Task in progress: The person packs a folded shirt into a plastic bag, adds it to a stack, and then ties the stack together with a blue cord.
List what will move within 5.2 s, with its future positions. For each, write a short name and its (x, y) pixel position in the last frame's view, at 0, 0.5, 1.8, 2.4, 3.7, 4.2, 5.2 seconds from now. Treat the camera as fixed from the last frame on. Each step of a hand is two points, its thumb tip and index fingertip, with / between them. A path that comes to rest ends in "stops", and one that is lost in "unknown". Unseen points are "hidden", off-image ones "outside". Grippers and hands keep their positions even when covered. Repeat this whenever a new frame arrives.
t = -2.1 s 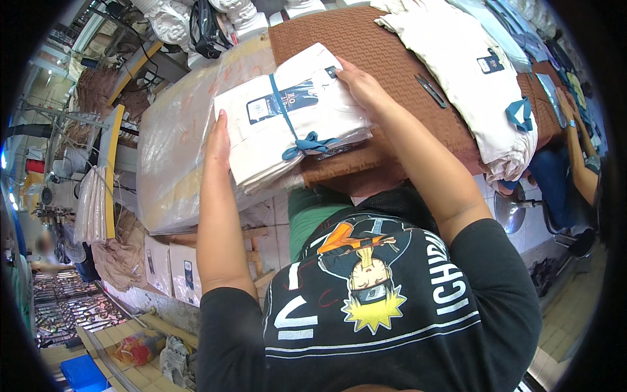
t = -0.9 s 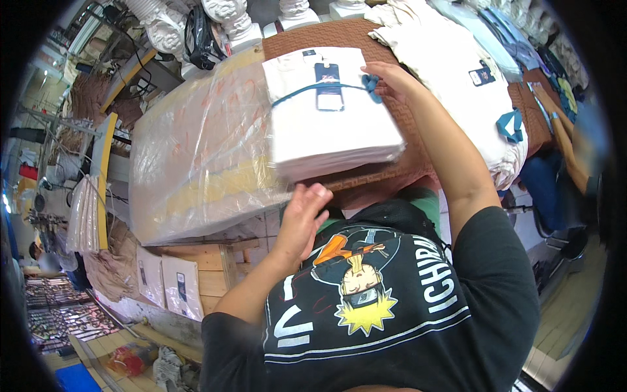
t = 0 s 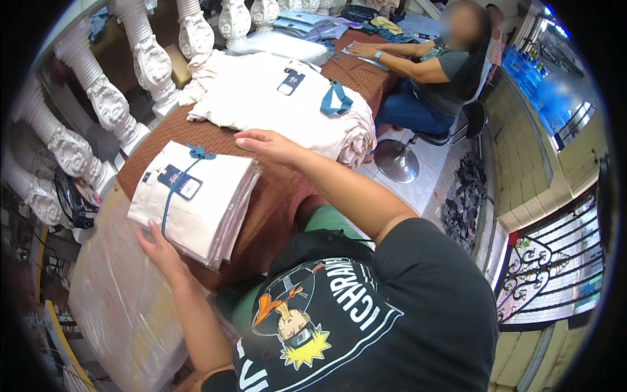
stack of bagged cream shirts tied with blue cord: (194, 199) (183, 205) (191, 205) (177, 203) (188, 207) stops
left hand: (153, 221)/(144, 222) (161, 237)/(158, 227) (139, 226)/(139, 230) (138, 227)/(147, 223) (153, 243)/(152, 237) (158, 242)/(154, 236) (152, 235)/(162, 232)
right hand: (239, 145)/(236, 140) (223, 182)/(217, 178) (218, 154)/(216, 146) (194, 171)/(190, 166) (237, 175)/(232, 172) (235, 188)/(231, 179) (223, 189)/(215, 182)

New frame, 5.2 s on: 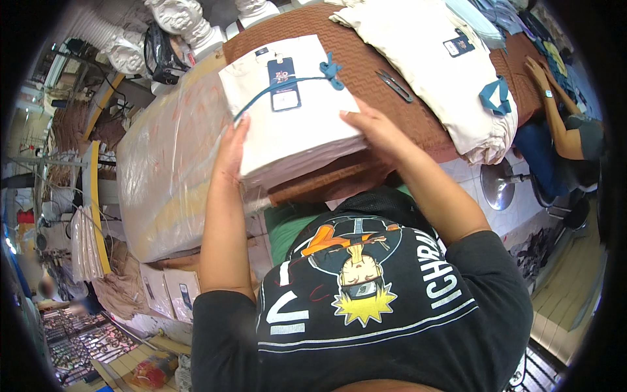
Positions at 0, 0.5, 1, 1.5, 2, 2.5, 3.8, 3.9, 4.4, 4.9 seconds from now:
stack of bagged cream shirts tied with blue cord: (291, 108) (285, 112) (275, 112) (273, 118) (277, 113) (316, 102) (308, 110) (307, 111) (309, 112) (313, 116)
left hand: (238, 116)/(250, 116) (227, 116)/(246, 120) (221, 108)/(222, 100) (258, 116)/(248, 97) (217, 113)/(222, 106) (275, 132)/(274, 118) (286, 131)/(279, 127) (288, 132)/(277, 127) (284, 132)/(272, 122) (274, 131)/(261, 124)
right hand: (345, 110)/(337, 96) (339, 119)/(326, 116) (331, 108)/(335, 87) (281, 103)/(288, 89) (338, 90)/(344, 82) (386, 89)/(382, 90) (381, 93)/(379, 92) (376, 96)/(374, 93) stops

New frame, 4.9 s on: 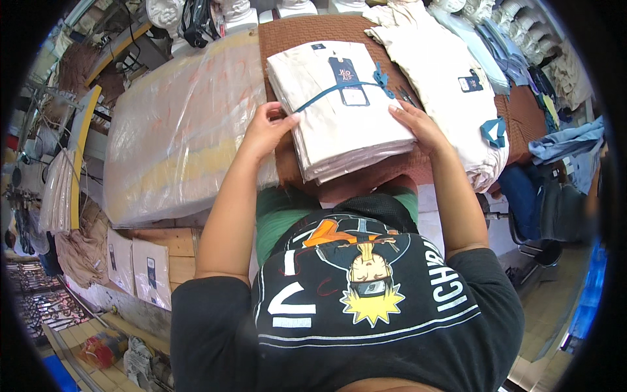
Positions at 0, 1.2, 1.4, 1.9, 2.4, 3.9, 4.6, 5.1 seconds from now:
stack of bagged cream shirts tied with blue cord: (338, 108) (326, 103) (327, 102) (326, 104) (343, 96) (326, 109) stops
left hand: (293, 114)/(279, 106) (296, 90)/(298, 100) (297, 94)/(298, 102) (301, 105)/(301, 108) (154, 242)/(152, 240) unknown
right hand: (392, 106)/(387, 103) (372, 84)/(362, 84) (374, 84)/(365, 85) (377, 92)/(366, 95) (407, 88)/(394, 88) unknown

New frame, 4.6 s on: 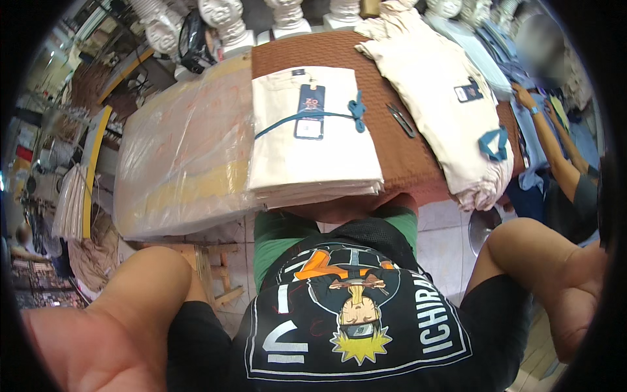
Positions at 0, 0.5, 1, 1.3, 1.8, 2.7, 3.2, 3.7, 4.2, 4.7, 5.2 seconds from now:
stack of bagged cream shirts tied with blue cord: (313, 132) (313, 132) (309, 133) (310, 132) (289, 145) (206, 194) (168, 290) (180, 285) stops
folded cream shirt in a clear plastic bag: (157, 282) (157, 282) (157, 282) (157, 282) (157, 282) (157, 282) (157, 282) (157, 282) (160, 278) (154, 279) (130, 302)
right hand: (581, 206)/(602, 175) (394, 109)/(390, 97) (361, 129)/(352, 133) (362, 137)/(356, 131) (337, 144)/(333, 132) (244, 182)/(243, 165) (190, 279)/(196, 281) (203, 287)/(208, 287) (204, 268)/(209, 269) stops

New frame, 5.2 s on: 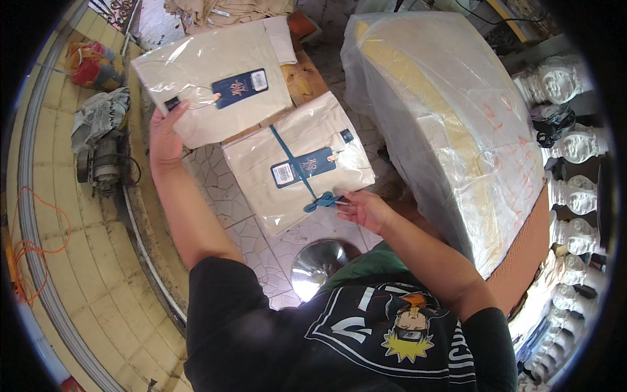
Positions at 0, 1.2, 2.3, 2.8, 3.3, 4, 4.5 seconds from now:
stack of bagged cream shirts tied with blue cord: (299, 163) (294, 152) (318, 144) stops
folded cream shirt in a clear plastic bag: (216, 84) (265, 66) stops
left hand: (182, 103)/(180, 89) (237, 138)/(229, 135) outside (496, 328)/(496, 324) (479, 309)/(483, 309) stops
right hand: (345, 192)/(339, 192) (353, 174)/(354, 165) outside (486, 359)/(490, 349) (501, 343)/(502, 342) (496, 371)/(498, 369) (497, 317)/(501, 315)

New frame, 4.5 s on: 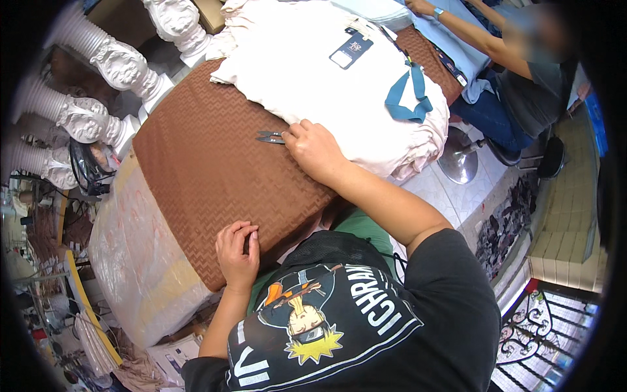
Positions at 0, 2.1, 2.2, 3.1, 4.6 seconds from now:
loose cream long-sleeved shirt with tag: (323, 78) (331, 82) (313, 91) (287, 90) (206, 214)
right hand: (293, 148)/(291, 138) (367, 16)/(369, 12) (300, 53)/(302, 46) (285, 156)/(291, 152) (222, 108)/(222, 98)

